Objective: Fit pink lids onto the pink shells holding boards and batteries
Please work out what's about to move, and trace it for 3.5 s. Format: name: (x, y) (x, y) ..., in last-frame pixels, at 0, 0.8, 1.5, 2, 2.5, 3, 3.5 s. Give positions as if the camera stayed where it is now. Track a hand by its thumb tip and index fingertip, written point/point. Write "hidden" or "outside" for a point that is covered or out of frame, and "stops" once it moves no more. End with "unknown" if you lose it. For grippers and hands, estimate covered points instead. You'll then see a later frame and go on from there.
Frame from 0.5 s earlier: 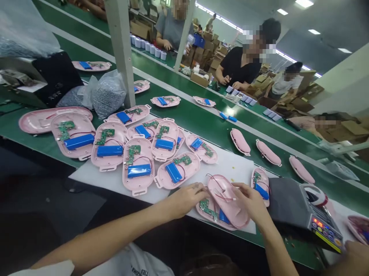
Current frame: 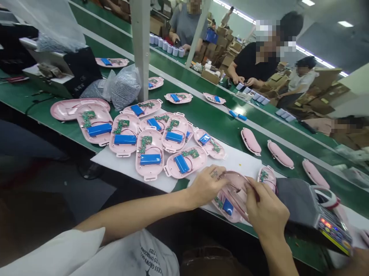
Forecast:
pink oval lid: (236, 192) (231, 186) (229, 184) (226, 181) (227, 180) (234, 185) (230, 185)
left hand: (225, 183)/(228, 185) (225, 183)/(228, 169) (224, 184)/(227, 172) (221, 180)/(227, 172) (225, 182)/(229, 174) (240, 185)/(227, 172) (230, 178)/(223, 168)
right hand: (246, 185)/(242, 178) (240, 177)/(234, 175) (228, 178)/(229, 176) (230, 179)/(227, 171) (229, 179)/(228, 173) (253, 185)/(252, 181) (328, 235)/(318, 238)

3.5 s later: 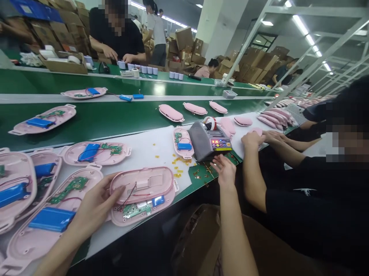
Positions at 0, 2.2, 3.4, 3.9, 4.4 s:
pink shell with board and battery: (143, 209) (133, 120) hidden (161, 122) (161, 122)
pink oval lid: (142, 185) (133, 115) hidden (160, 118) (160, 118)
pink shell with board and battery: (43, 120) hidden hidden (140, 184) (148, 196)
right hand: (222, 153)/(222, 158) (130, 130)/(146, 114) unknown

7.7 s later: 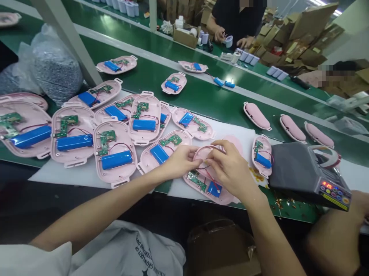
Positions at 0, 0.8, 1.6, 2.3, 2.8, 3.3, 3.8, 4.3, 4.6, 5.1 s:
pink shell with board and battery: (209, 186) (209, 186) (252, 117) stops
pink oval lid: (212, 159) (213, 164) (255, 110) stops
pink oval lid: (233, 143) (233, 143) (229, 160) (196, 165) (199, 165) (198, 167) (199, 169) (207, 173) (212, 173) (225, 169)
pink shell with board and battery: hidden hidden (233, 171) (203, 175) (206, 177) (204, 179) (205, 180) (210, 182) (205, 180) (211, 183)
left hand: (206, 162)/(210, 160) (207, 161)/(207, 159) (237, 155)/(238, 139) (203, 166)/(199, 150) (208, 169)/(205, 153) (205, 169)/(202, 153) (197, 172)/(201, 155) (188, 179)/(199, 156) (193, 179)/(204, 162) (193, 194)/(201, 179)
right hand: (208, 156)/(207, 161) (213, 157)/(218, 157) (241, 128)/(259, 112) (344, 209)/(313, 206) (332, 195)/(316, 199) (264, 188)/(264, 187) (338, 200)/(307, 195) (244, 192)/(250, 175) (213, 188)/(217, 157) (241, 181)/(232, 162)

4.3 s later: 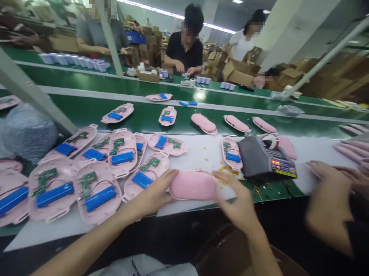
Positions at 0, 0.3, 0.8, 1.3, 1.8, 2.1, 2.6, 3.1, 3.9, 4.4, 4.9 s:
pink oval lid: (193, 185) (193, 185) (200, 178) (191, 179) (205, 173) (208, 176) (201, 173) (191, 172) (193, 172) (192, 172) (189, 172)
left hand: (172, 197)/(177, 172) (174, 195)/(180, 177) (178, 209)/(182, 193) (212, 229)/(212, 228) (178, 189)/(181, 185) (178, 184)/(181, 188) (184, 169)/(186, 169) (186, 168)/(177, 161) (186, 169)/(179, 164) (186, 171)/(187, 164) (186, 171)/(186, 165)
right hand: (216, 192)/(217, 175) (195, 197)/(191, 168) (209, 183)/(198, 170) (195, 190)/(195, 167) (212, 168)/(211, 153) (215, 169)/(215, 153) (205, 167)/(200, 149) (185, 166)/(188, 151) (186, 167)/(187, 154) (188, 165)/(190, 155) (184, 167)/(188, 171)

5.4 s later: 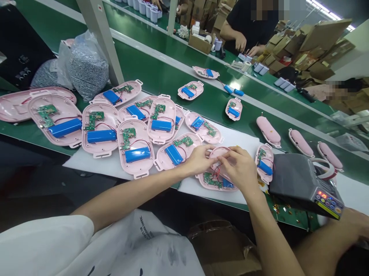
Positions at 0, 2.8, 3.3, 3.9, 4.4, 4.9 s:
pink shell with board and battery: (190, 90) hidden hidden (239, 183) (228, 184) (228, 184)
right hand: (221, 156)/(221, 161) outside unknown

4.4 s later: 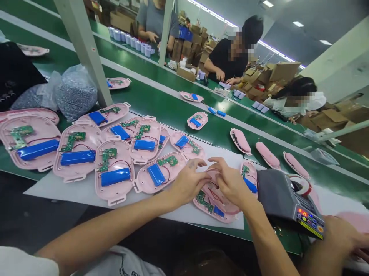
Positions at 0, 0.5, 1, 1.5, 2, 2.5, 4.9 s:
left hand: (209, 181)/(213, 183) (213, 184)/(204, 171) (217, 187)/(210, 183) (222, 189)/(209, 181) (213, 187)/(212, 182) (204, 183)/(205, 180) unknown
right hand: (218, 176)/(207, 162) (210, 180)/(211, 177) (228, 188)/(227, 179) (308, 230)/(297, 229) (228, 189)/(224, 193) (211, 179)/(218, 177) unknown

